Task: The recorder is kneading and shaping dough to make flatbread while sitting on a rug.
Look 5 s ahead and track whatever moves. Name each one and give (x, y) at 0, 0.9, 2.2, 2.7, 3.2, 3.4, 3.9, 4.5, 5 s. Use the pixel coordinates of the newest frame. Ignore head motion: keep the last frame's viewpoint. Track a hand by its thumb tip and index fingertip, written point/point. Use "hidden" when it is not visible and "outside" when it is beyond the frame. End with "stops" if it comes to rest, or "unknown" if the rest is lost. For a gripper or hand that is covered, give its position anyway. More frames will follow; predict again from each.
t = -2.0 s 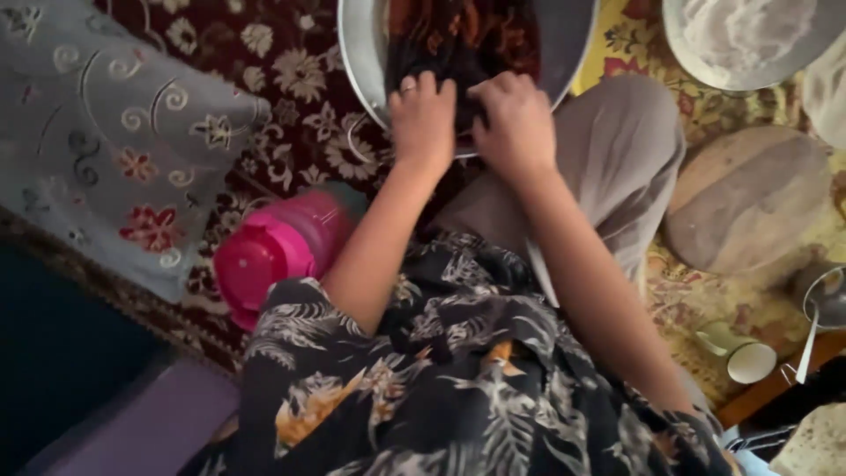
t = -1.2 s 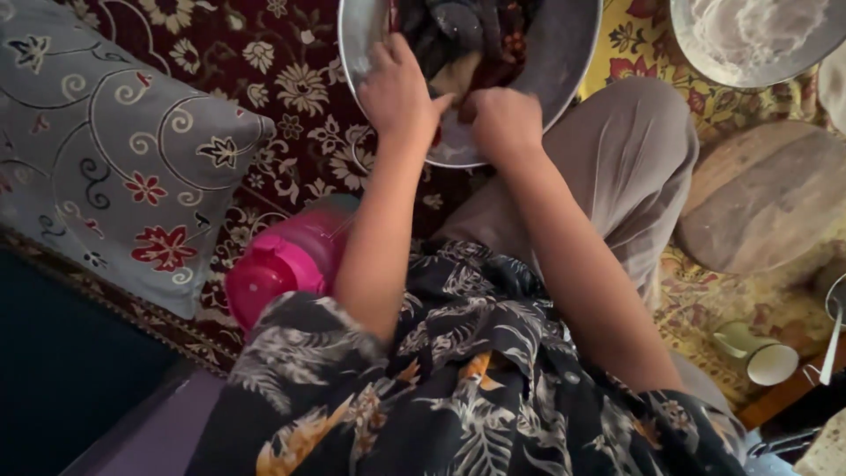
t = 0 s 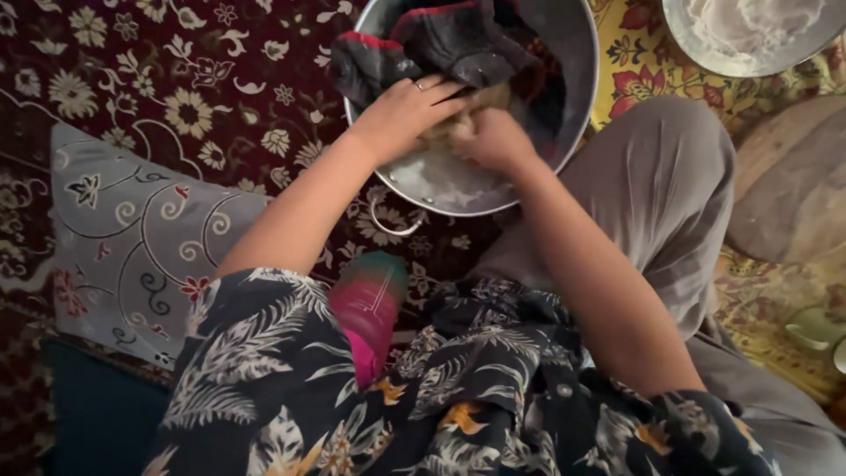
dark cloth with red trim: (447, 53) (455, 49) (477, 93) (502, 76) stops
piece of dough: (478, 108) (508, 130) (720, 102) outside outside outside outside (829, 315) outside
left hand: (437, 141)/(468, 98) (445, 143)/(468, 114) (576, 133)/(583, 110) outside outside outside outside outside/(834, 284) outside
right hand: (455, 130)/(472, 128) (503, 123)/(472, 126) outside/(741, 70) outside outside outside outside outside/(811, 381) outside

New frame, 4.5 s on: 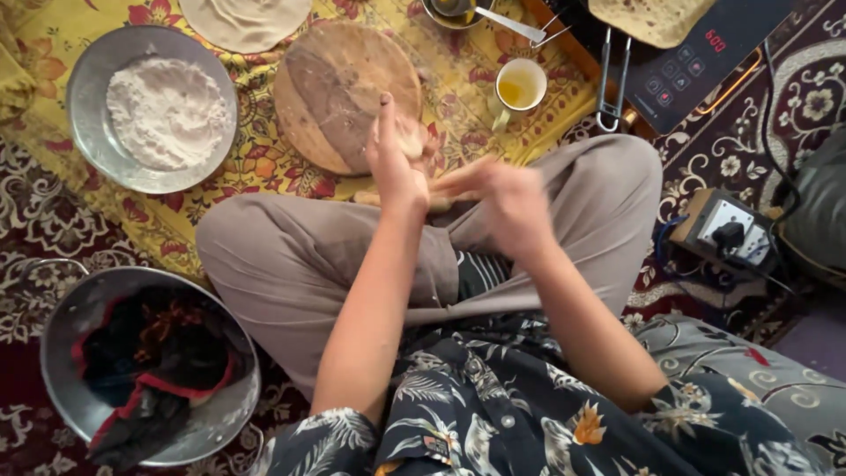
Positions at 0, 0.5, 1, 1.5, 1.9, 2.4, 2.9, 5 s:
piece of dough: (411, 141) (505, 131) (586, 87) (495, 161) (534, 128) (492, 112) (464, 141) (547, 130)
cooked flatbread: (650, 17) (650, 17) (650, 17) (650, 17) (650, 17) (650, 17) (650, 17) (710, 14)
left hand: (383, 101)/(394, 124) (472, 130)/(506, 110) (511, 137)/(484, 97) (455, 76)/(467, 121) (494, 85)/(539, 39) (467, 134)/(472, 77) (426, 129)/(436, 77) (550, 90)/(563, 81)
right hand: (490, 162)/(451, 181) (491, 124)/(502, 65) (654, 75)/(580, 97) (605, 128)/(555, 123) (580, 110)/(577, 48) (554, 88)/(509, 77) (495, 198)/(459, 111) outside

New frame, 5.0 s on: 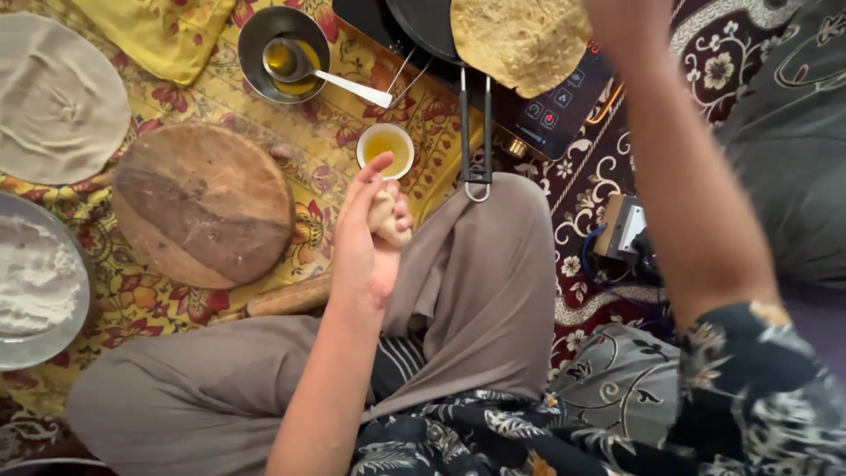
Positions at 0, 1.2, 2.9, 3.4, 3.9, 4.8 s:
piece of dough: (387, 216) (431, 223) (406, 229) (408, 238) (407, 239) (286, 294)
left hand: (373, 179)/(387, 160) (402, 199)/(430, 181) (380, 198)/(411, 194) (394, 208)/(414, 202) (392, 216)/(411, 196) (256, 269)/(255, 214)
right hand: outside (602, 11)/(597, 23) unknown

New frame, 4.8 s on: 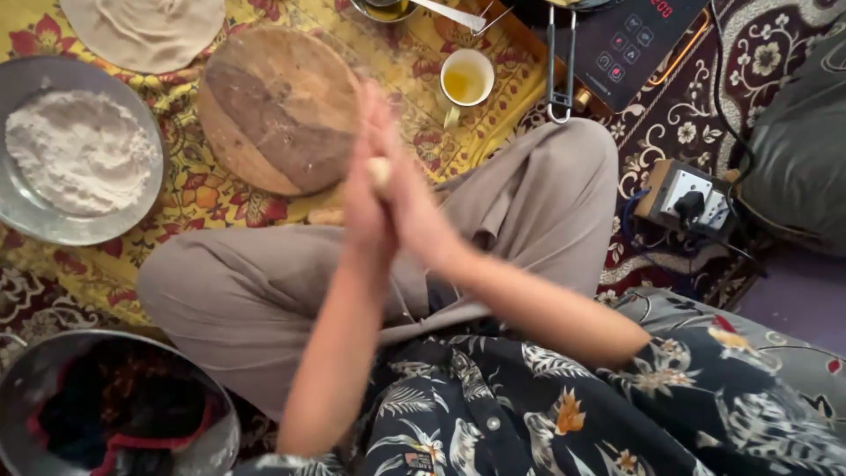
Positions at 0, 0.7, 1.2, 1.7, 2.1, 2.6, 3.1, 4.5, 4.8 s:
piece of dough: (379, 173) (381, 180) (382, 185) (411, 196) (403, 189) (376, 204) (433, 132) (440, 131) (407, 143)
left hand: (366, 134)/(367, 87) (384, 142)/(390, 111) (366, 149)/(360, 102) (391, 174)/(383, 125) (373, 176)/(378, 135) (370, 158)/(337, 100) (393, 152)/(376, 88) (419, 189)/(382, 116) (425, 185)/(363, 113)
right hand: (404, 144)/(394, 99) (391, 137)/(392, 86) (420, 175)/(417, 125) (422, 145)/(425, 70) (378, 158)/(396, 88) (430, 184)/(400, 137) (422, 190)/(394, 135) (479, 40)/outside (461, 111)/(408, 51)

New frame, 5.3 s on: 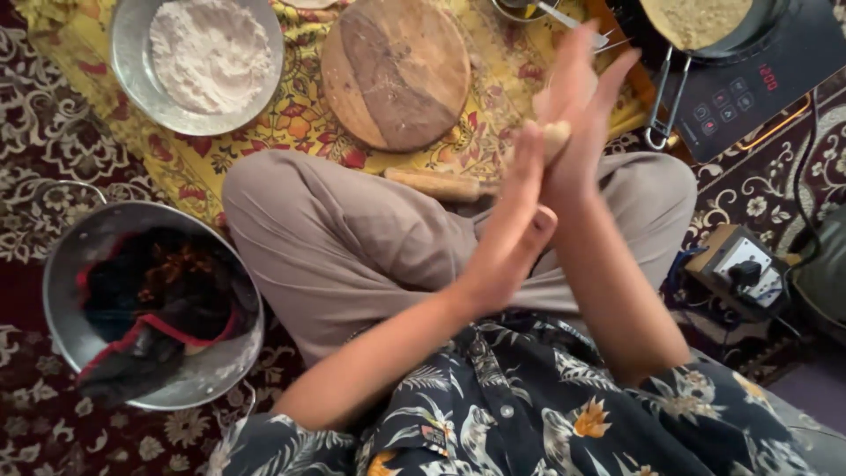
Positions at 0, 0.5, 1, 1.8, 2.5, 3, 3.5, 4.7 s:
piece of dough: (555, 136) (460, 166) (515, 144) (467, 180) (478, 168) hidden hidden (467, 161)
left hand: (530, 191)/(517, 119) (536, 205)/(523, 136) (491, 176)/(490, 109) (473, 113)/(462, 73) (472, 123)/(470, 83) (489, 141)/(486, 105) (514, 147)/(504, 85) (475, 150)/(484, 106)
right hand: (599, 95)/(560, 54) (509, 188)/(495, 127) (573, 114)/(538, 53) (509, 151)/(477, 103) (515, 164)/(487, 133) (516, 133)/(528, 81) (548, 101)/(549, 57) (562, 129)/(498, 108)

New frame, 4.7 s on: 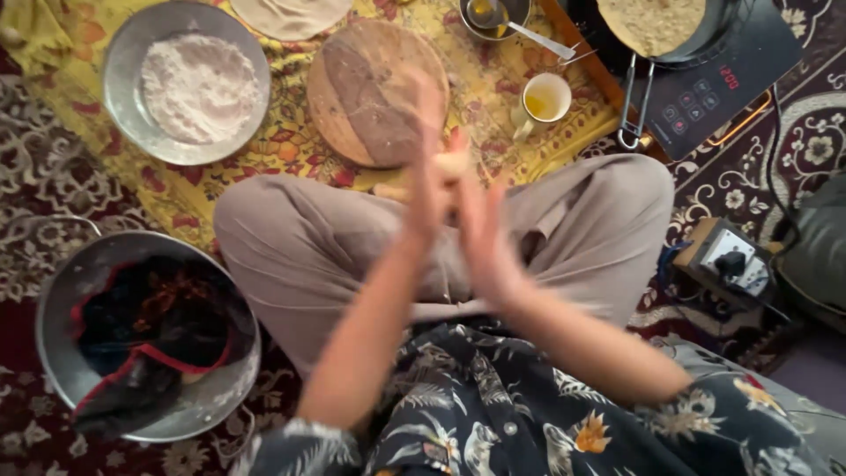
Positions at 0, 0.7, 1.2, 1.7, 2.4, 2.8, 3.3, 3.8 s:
piece of dough: (449, 167) (458, 134) (472, 122) (455, 125) (477, 95) (378, 94) (309, 86) (352, 82)
piece of dough: hidden hidden hidden hidden (387, 126) (253, 77) (240, 91) hidden
left hand: (456, 156)/(464, 111) (448, 143)/(463, 103) (442, 122)/(458, 81) (448, 157)/(441, 125) (396, 119)/(369, 122) (267, 70)/(246, 60) (254, 103)/(227, 86) unknown
right hand: (540, 131)/(477, 114) (524, 132)/(460, 118) (482, 153)/(497, 80) (466, 153)/(462, 125) (518, 69)/(457, 114) (367, 69)/(341, 54) (312, 73)/(294, 61) (351, 56)/(331, 59)

